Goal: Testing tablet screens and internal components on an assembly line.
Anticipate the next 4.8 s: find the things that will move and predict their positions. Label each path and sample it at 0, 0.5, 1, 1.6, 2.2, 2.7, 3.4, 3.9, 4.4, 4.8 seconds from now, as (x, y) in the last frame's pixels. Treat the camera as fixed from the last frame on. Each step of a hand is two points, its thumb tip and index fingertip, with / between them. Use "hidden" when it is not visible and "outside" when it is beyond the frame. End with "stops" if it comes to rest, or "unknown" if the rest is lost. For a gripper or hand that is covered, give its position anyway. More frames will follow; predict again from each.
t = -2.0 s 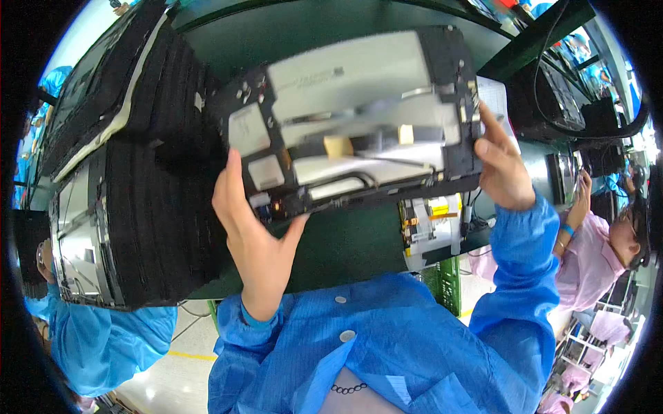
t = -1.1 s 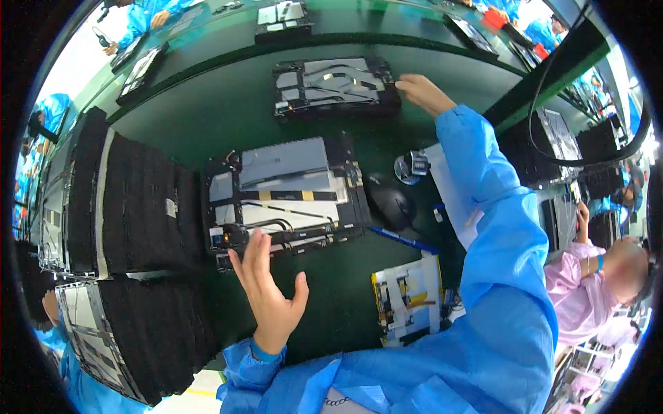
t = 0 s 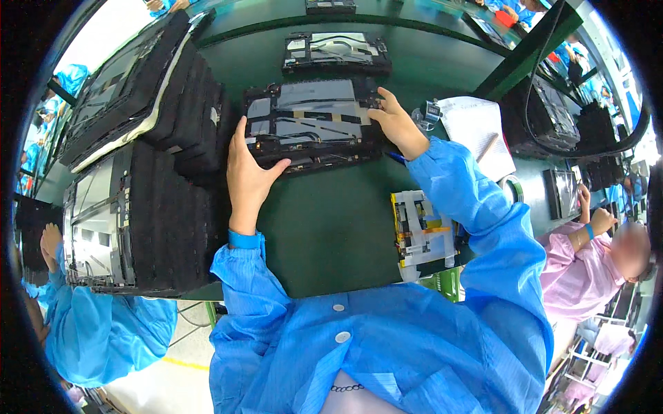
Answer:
tablet screen assembly: (312, 121) (324, 195) (320, 243) (316, 241) (315, 240) (313, 251) (313, 253) (297, 282) (342, 267) (320, 239)
left hand: (282, 157)/(241, 117) (287, 256)/(233, 211) (291, 293)/(241, 254) (266, 264)/(227, 237) (263, 215)/(240, 203) (246, 218)/(247, 204) (224, 227)/(232, 210) (190, 360)/(198, 321) (296, 357)/(302, 353) (256, 293)/(257, 273)
right hand: (365, 111)/(375, 88) (407, 218)/(409, 159) (360, 260)/(354, 223) (363, 248)/(361, 233) (386, 231)/(377, 222) (402, 264)/(382, 265) (396, 278)/(368, 299) (408, 248)/(374, 247) (432, 208)/(417, 198) (389, 224)/(397, 209)

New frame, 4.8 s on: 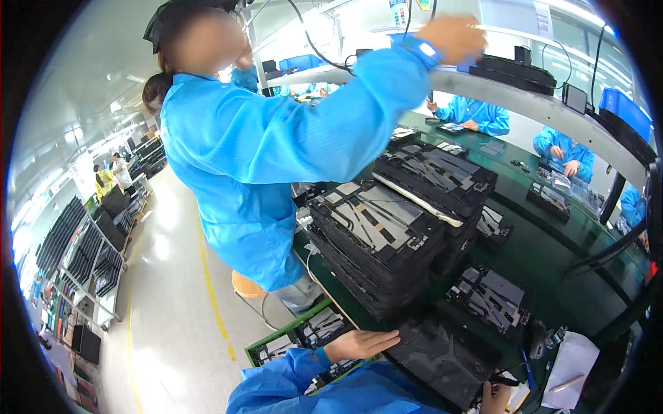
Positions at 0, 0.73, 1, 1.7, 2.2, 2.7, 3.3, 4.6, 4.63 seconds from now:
tablet screen assembly: (443, 357) (445, 361) (442, 360) (442, 362) (439, 361) (461, 365) (473, 366) (455, 359) (456, 358)
left hand: (379, 346)/(398, 337) (394, 364)/(411, 336) (398, 364)/(413, 334) (475, 370)/(498, 346) (493, 374)/(501, 365) (492, 368)/(502, 363) (486, 393)/(494, 383) (475, 381)/(475, 378) (475, 379)/(475, 377)
right hand: (479, 386)/(490, 383) (494, 376)/(497, 377) (495, 375)/(496, 379) (487, 384)/(494, 378) (478, 394)/(487, 386) (479, 403)/(502, 387) (492, 412)/(502, 406) (492, 403)/(500, 395) (493, 402)/(501, 394)

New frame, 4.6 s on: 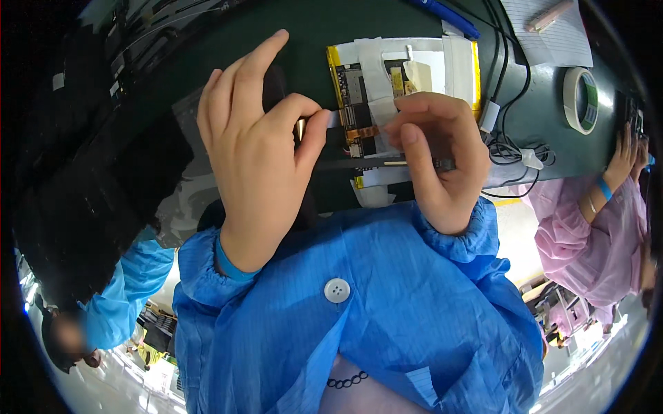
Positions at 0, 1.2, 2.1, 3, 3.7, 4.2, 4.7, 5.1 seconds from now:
left hand: (311, 115)/(304, 113) (330, 108)/(321, 105) (353, 166)/(358, 159) (339, 133)/(342, 126) (342, 135)/(345, 130) (344, 132)/(345, 128) (342, 128)/(339, 129) (350, 126)/(347, 125)
right hand: (405, 130)/(406, 102) (386, 158)/(371, 117) (397, 167)/(403, 141) (399, 151)/(396, 132) (393, 157)/(386, 133) (393, 157)/(384, 134) (389, 164)/(377, 129) (405, 150)/(381, 131)

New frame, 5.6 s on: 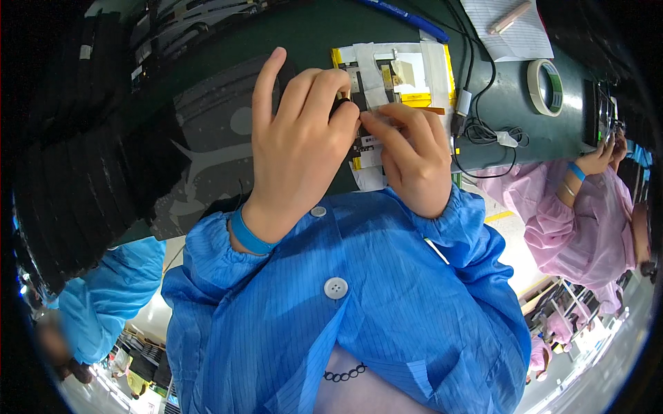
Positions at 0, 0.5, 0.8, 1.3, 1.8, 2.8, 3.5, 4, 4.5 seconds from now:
tablet screen assembly: (223, 147) (155, 173) (171, 172) (186, 171) (194, 170) (197, 170) (183, 176) (179, 172) (200, 164)
left hand: (345, 116)/(341, 113) (226, 208)/(159, 71) unknown
right hand: (389, 143)/(368, 119) (416, 88)/(398, 60) (412, 94)/(386, 61) (441, 91)/(410, 57) (444, 109)/(433, 69) (290, 186)/(251, 144) (288, 173)/(260, 117) (297, 158)/(281, 156) (284, 184)/(274, 179)

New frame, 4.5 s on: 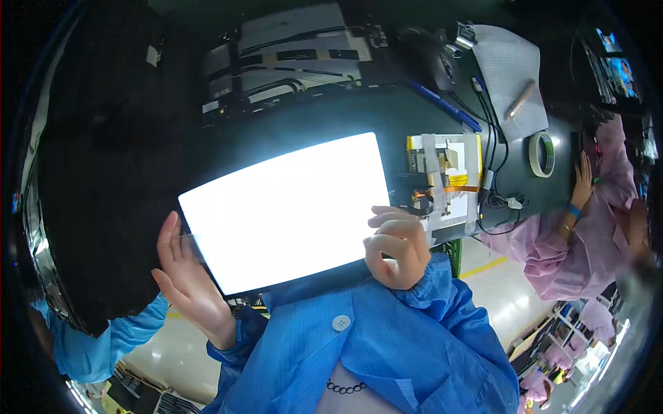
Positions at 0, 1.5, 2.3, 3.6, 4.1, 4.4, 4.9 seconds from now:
tablet screen assembly: (290, 214) (281, 216) (289, 208) (291, 212) (299, 203) stops
black USB cable with adapter: (495, 198) (495, 198) (495, 198) (495, 198) (495, 198) (495, 198) (487, 178)
left hand: (153, 276)/(168, 215) (212, 286)/(162, 234) (264, 267)/(234, 219) (169, 313)/(188, 249) (249, 248)/(221, 213) (312, 240)/(316, 216) (341, 176)/(348, 134)
right hand: (364, 239)/(367, 236) (429, 192)/(425, 201) (336, 196)/(333, 148) (362, 248)/(356, 236) (352, 293)/(334, 275) (488, 229)/(487, 217) (491, 126)/(501, 112)

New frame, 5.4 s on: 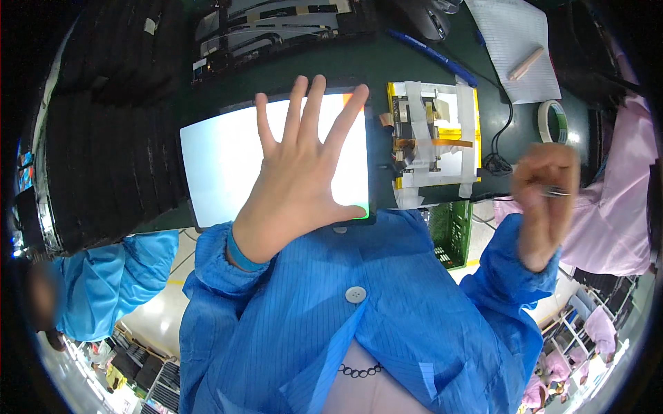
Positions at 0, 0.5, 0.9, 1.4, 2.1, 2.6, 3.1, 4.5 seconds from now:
black USB cable with adapter: (502, 169) (487, 181) (489, 174) (489, 171) (491, 166) (442, 183) (442, 183) (433, 176)
left hand: (352, 205)/(361, 90) (340, 142)/(332, 68) (217, 193)/(176, 152) (234, 205)/(176, 156) (203, 200)/(168, 140) (204, 191)/(162, 159) (208, 182)/(162, 156) (371, 175)/(341, 79)
right hand: (517, 178)/(524, 160) (401, 175)/(411, 167) (420, 186)/(427, 178) (400, 189)/(416, 188) (407, 183)/(410, 175) (448, 138)/(454, 116) (422, 24)/outside (423, 173)/(438, 154)

